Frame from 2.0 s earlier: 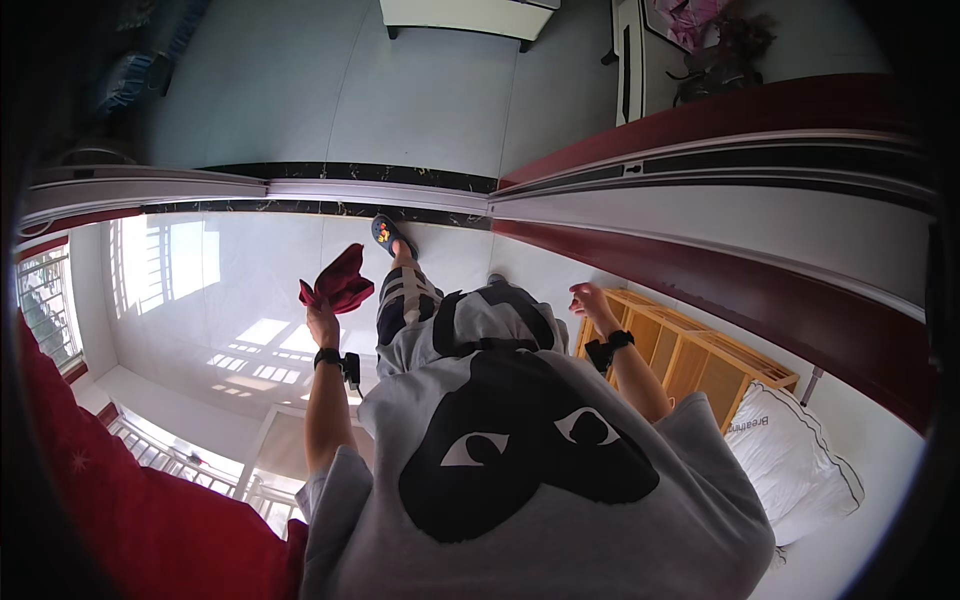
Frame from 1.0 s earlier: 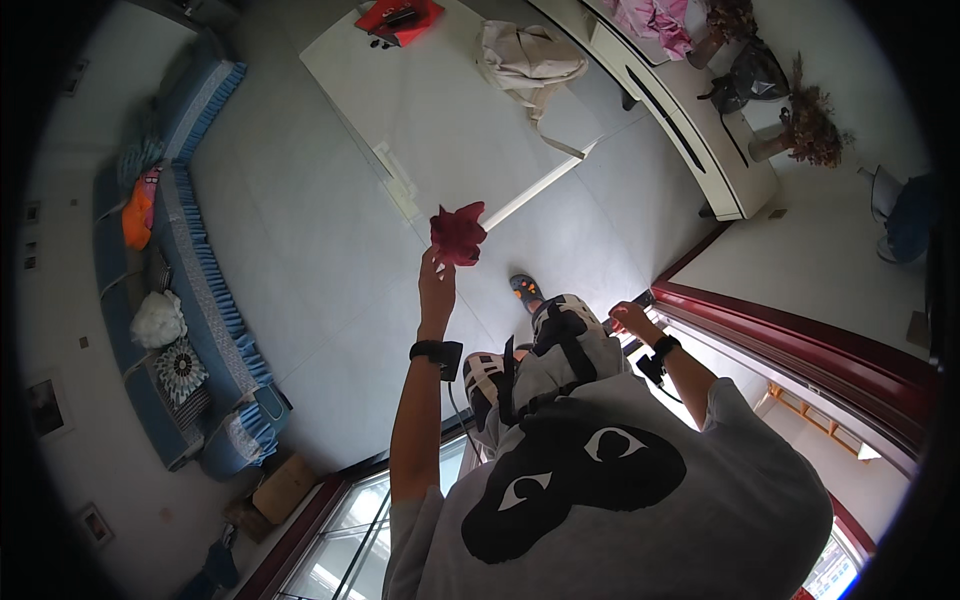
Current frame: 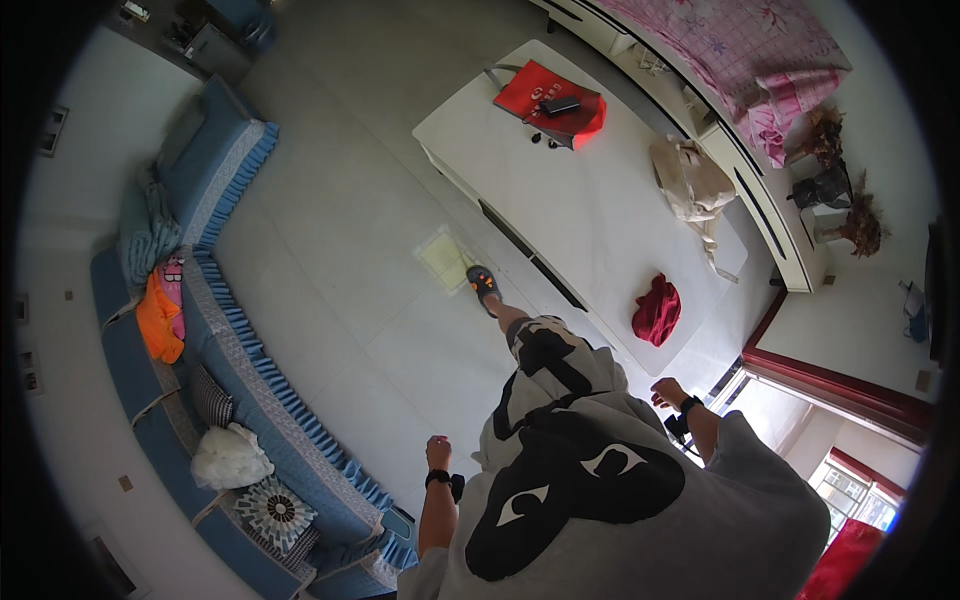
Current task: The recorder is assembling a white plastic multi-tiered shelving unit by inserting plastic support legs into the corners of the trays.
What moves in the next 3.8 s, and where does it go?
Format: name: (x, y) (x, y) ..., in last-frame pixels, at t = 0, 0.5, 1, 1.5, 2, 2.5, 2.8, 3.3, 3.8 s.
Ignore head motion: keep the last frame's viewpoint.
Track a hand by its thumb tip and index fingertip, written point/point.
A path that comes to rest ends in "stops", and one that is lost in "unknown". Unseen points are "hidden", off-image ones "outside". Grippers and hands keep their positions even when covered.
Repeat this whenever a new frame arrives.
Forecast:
left hand: (443, 442)/(446, 439) (367, 323)/(370, 317) (278, 221)/(281, 222) (276, 112)/(280, 117) (270, 93)/(269, 97) (279, 5)/(282, 5) (295, 10)/(295, 12) outside outside
right hand: (651, 388)/(649, 391) (421, 93)/(420, 98) (454, 204)/(462, 205) (375, 27)/(378, 29) (361, 5)/(363, 4) (348, 3)/(347, 7) outside outside outside

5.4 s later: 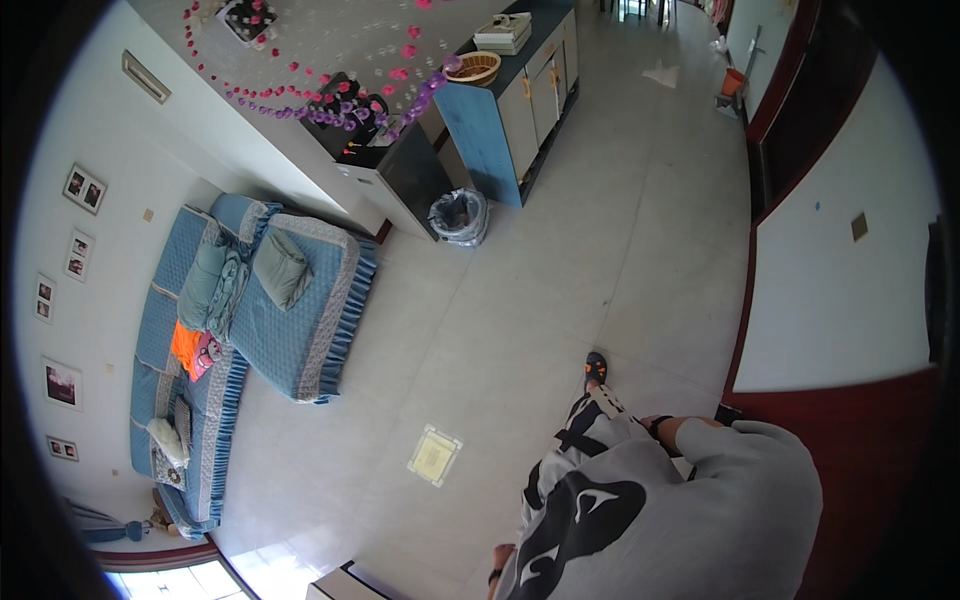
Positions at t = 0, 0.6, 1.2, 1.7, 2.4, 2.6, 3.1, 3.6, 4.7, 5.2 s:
white perforated tray of parts: (502, 30) (502, 30) (502, 30) (502, 30) (502, 30) (496, 29) (496, 37) (515, 8) (536, 18) (530, 12)
left hand: (516, 537)/(516, 535) (513, 314)/(510, 319) (547, 229)/(545, 238) (573, 140)/(573, 148) (500, 37)/(481, 37) (490, 37)/(470, 39) (482, 52)/(477, 56) (509, 18)/(501, 25) (532, 30)/(523, 22) (523, 15)/(518, 14)
right hand: (638, 429)/(639, 434) (673, 252)/(668, 255) (685, 217)/(689, 221) (611, 49)/(615, 52) (568, 29)/(566, 32) (554, 20)/(551, 19) (511, 23)/(507, 24) outside (546, 10)/(539, 5) (544, 10)/(538, 5)

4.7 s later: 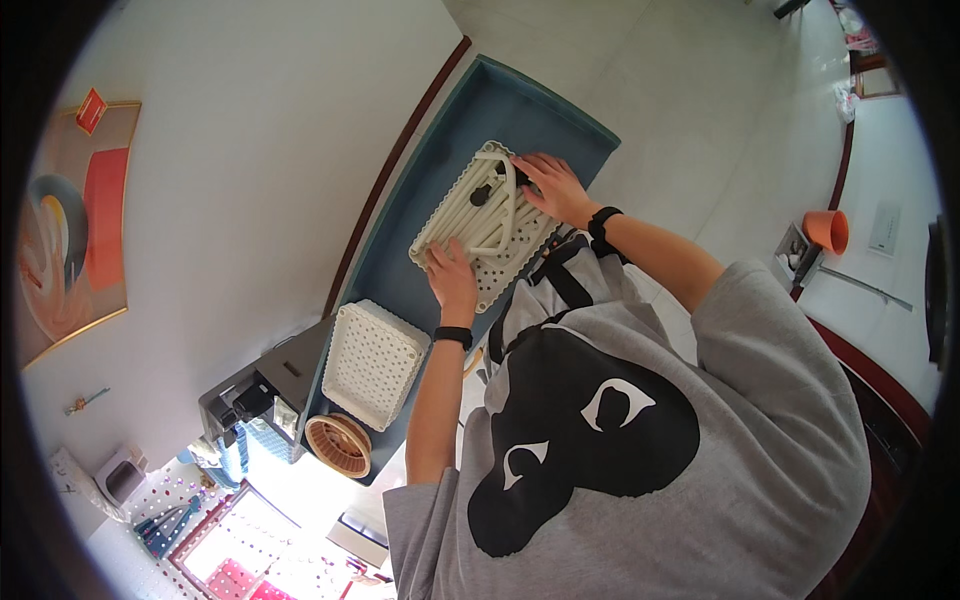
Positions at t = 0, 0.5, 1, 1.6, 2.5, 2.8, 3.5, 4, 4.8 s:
white perforated tray of parts: (486, 226) (470, 213) stops
white plastic support leg: hidden hidden (425, 232) (436, 268) (486, 251) (486, 227) (371, 330) (330, 430) (283, 434)
white plastic support leg: hidden hidden (439, 234) hidden hidden hidden (406, 309) (371, 364) (297, 368)
white plastic support leg: hidden hidden (452, 248) hidden hidden hidden (398, 320) (357, 398) (312, 344)
white plastic support leg: hidden hidden (483, 261) hidden hidden hidden (411, 298) (385, 374) (330, 304)
left hand: (467, 269)/(450, 236) (436, 280)/(424, 272) (444, 271)/(450, 274) (456, 305)/(454, 296) (461, 293)/(456, 271) (464, 272)/(457, 250) (427, 354)/(430, 345) (384, 418)/(382, 405) (320, 387)/(324, 382)
right hand: (527, 188)/(515, 158) (525, 180)/(511, 154) (527, 177)/(510, 152) (528, 175)/(512, 151) (524, 178)/(509, 152) (526, 177)/(510, 150) (515, 165)/(507, 141) (373, 413)/(364, 395) (327, 326)/(340, 314)

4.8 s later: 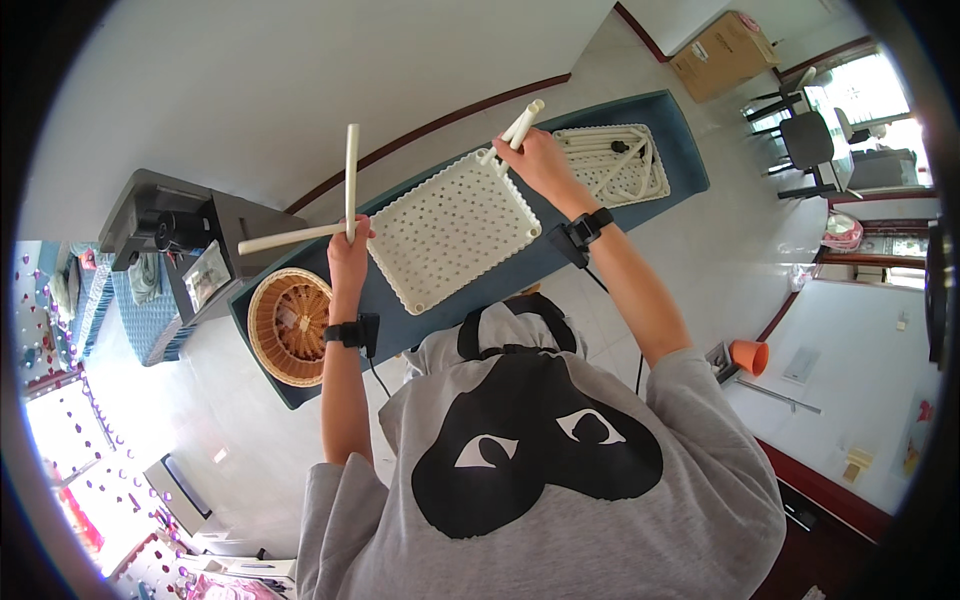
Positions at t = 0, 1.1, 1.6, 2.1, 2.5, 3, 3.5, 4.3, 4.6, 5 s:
white plastic support leg: (293, 237) (335, 220) (336, 217) (343, 222) stops
white plastic support leg: (351, 183) (390, 193) (387, 190) (344, 296) (357, 332) (382, 337) (397, 334) (420, 342) (400, 323) (389, 337)
white plastic support leg: (510, 133) (483, 127) (477, 121) (489, 128) stops
white plastic support leg: (523, 127) (487, 133) (472, 114) (598, 222) (578, 236) (566, 229) (567, 224) (571, 251) (540, 233) (540, 233)
left hand: (365, 221)/(365, 223) (369, 229)/(362, 229) (369, 229)/(360, 229) (376, 325)/(385, 337) (403, 309)/(404, 310) (413, 315)/(411, 315) (419, 316)/(418, 313) (431, 326)/(433, 322) (409, 315)/(408, 313) (399, 317)/(391, 317)
right hand: (499, 142)/(505, 147) (480, 142)/(491, 147) (476, 140)/(483, 140) (569, 212)/(567, 223) (557, 230)/(558, 232) (544, 228)/(548, 231) (540, 229)/(542, 240) (545, 258)/(540, 255) (582, 248)/(571, 232) (636, 171)/(648, 162)

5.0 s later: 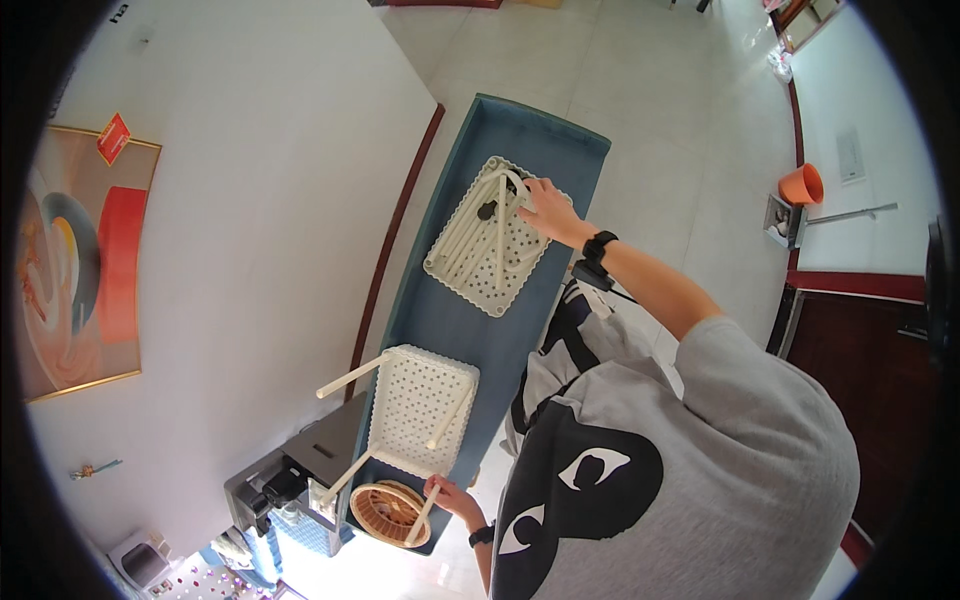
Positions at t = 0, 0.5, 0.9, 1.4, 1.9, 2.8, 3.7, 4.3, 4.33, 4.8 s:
white perforated tray: (423, 409) (423, 409) (423, 409) (423, 409) (421, 411) (446, 478) (463, 481) (451, 446) (452, 442) (457, 401)
white perforated tray: hidden hidden hidden hidden hidden (432, 363) (436, 354) (448, 322) (451, 320) (465, 298)
white plastic support leg: (345, 477) (345, 477) (345, 477) (345, 477) (346, 475) (365, 552) (371, 538) (348, 438) (354, 426) (379, 357)
white plastic support leg: (422, 516) (423, 513) (423, 513) (423, 513) (422, 514) (454, 579) (450, 573) (382, 509) (378, 497) (368, 432)
white plastic support leg: (353, 375) (353, 375) (353, 375) (353, 375) (347, 378) (392, 483) (426, 478) (460, 429) (465, 423) (509, 415)
white plastic support leg: (450, 417) (450, 417) (450, 417) (450, 417) (461, 402) (519, 522) (543, 512) (519, 489) (518, 484) (501, 473)
left hand: (437, 475)/(436, 475) (512, 434)/(514, 433) (511, 372)/(509, 372) (471, 412)/(474, 409) (452, 433)/(454, 423) (487, 500)/(477, 490) (498, 504)/(487, 498) (464, 477)/(455, 467) (460, 473)/(451, 463) (452, 438)/(443, 422)
right hand: (522, 211)/(527, 184) (507, 220)/(485, 186) (477, 272)/(456, 245) (479, 270)/(454, 247) (473, 264)/(452, 254) (472, 254)/(457, 253) (469, 302)/(459, 285) (480, 252)/(473, 241) (482, 250)/(475, 238) (517, 232)/(509, 213)

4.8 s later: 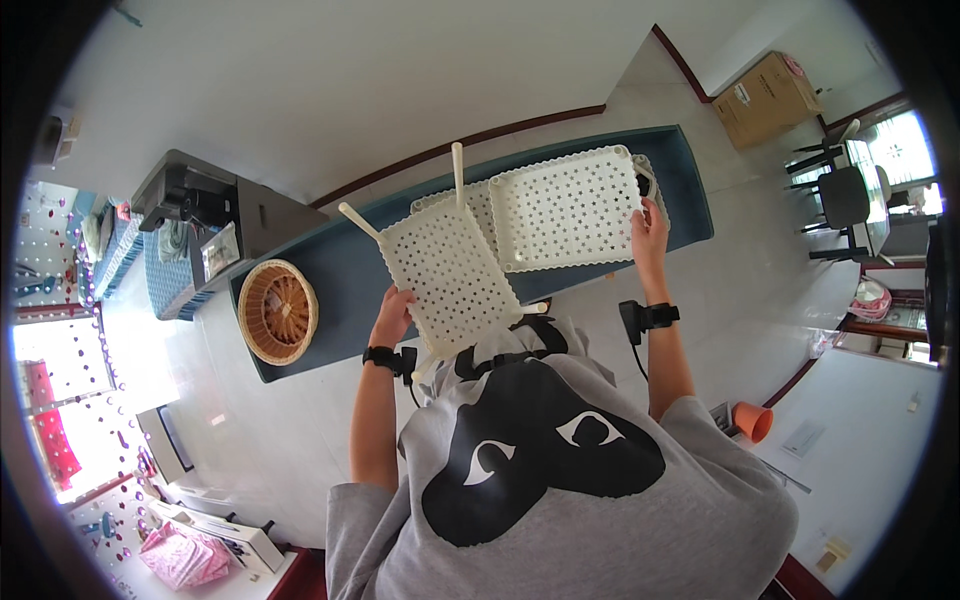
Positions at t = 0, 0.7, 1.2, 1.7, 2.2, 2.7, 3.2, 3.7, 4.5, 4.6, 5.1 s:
white perforated tray: (450, 276) (389, 282) stops
white perforated tray: (567, 208) (521, 220) (511, 220) stops
white plastic support leg: (458, 175) (382, 207) stops
white plastic support leg: (360, 222) (303, 250) stops
white plastic support leg: (533, 309) (456, 335) stops
white plastic support leg: (425, 366) (349, 374) stops
white plastic support leg: hidden hidden hidden (610, 190) (612, 233) (594, 249) (599, 241) (610, 187) (628, 210) (623, 214) (625, 219)
white plastic support leg: hidden hidden hidden hidden (589, 219) (570, 240) (575, 226) (599, 171) (457, 325) (447, 314) (438, 309)
left hand: (410, 301)/(414, 283) (320, 325)/(323, 301) (385, 399)/(390, 397) (494, 318)/(496, 309) (490, 286)/(499, 271) (456, 288)/(451, 261) (452, 288)/(432, 268) (502, 248)/(491, 223) (471, 288)/(465, 279) (466, 291)/(461, 282) (464, 298)/(459, 291)
right hand: (635, 212)/(639, 199) (593, 218)/(594, 205) (595, 207)/(594, 188) (616, 189)/(608, 175) (581, 217)/(588, 214) (554, 239)/(562, 234) (565, 228)/(570, 226) (592, 156)/(585, 178) (625, 206)/(619, 207) (621, 213)/(616, 211) (622, 221)/(618, 218)

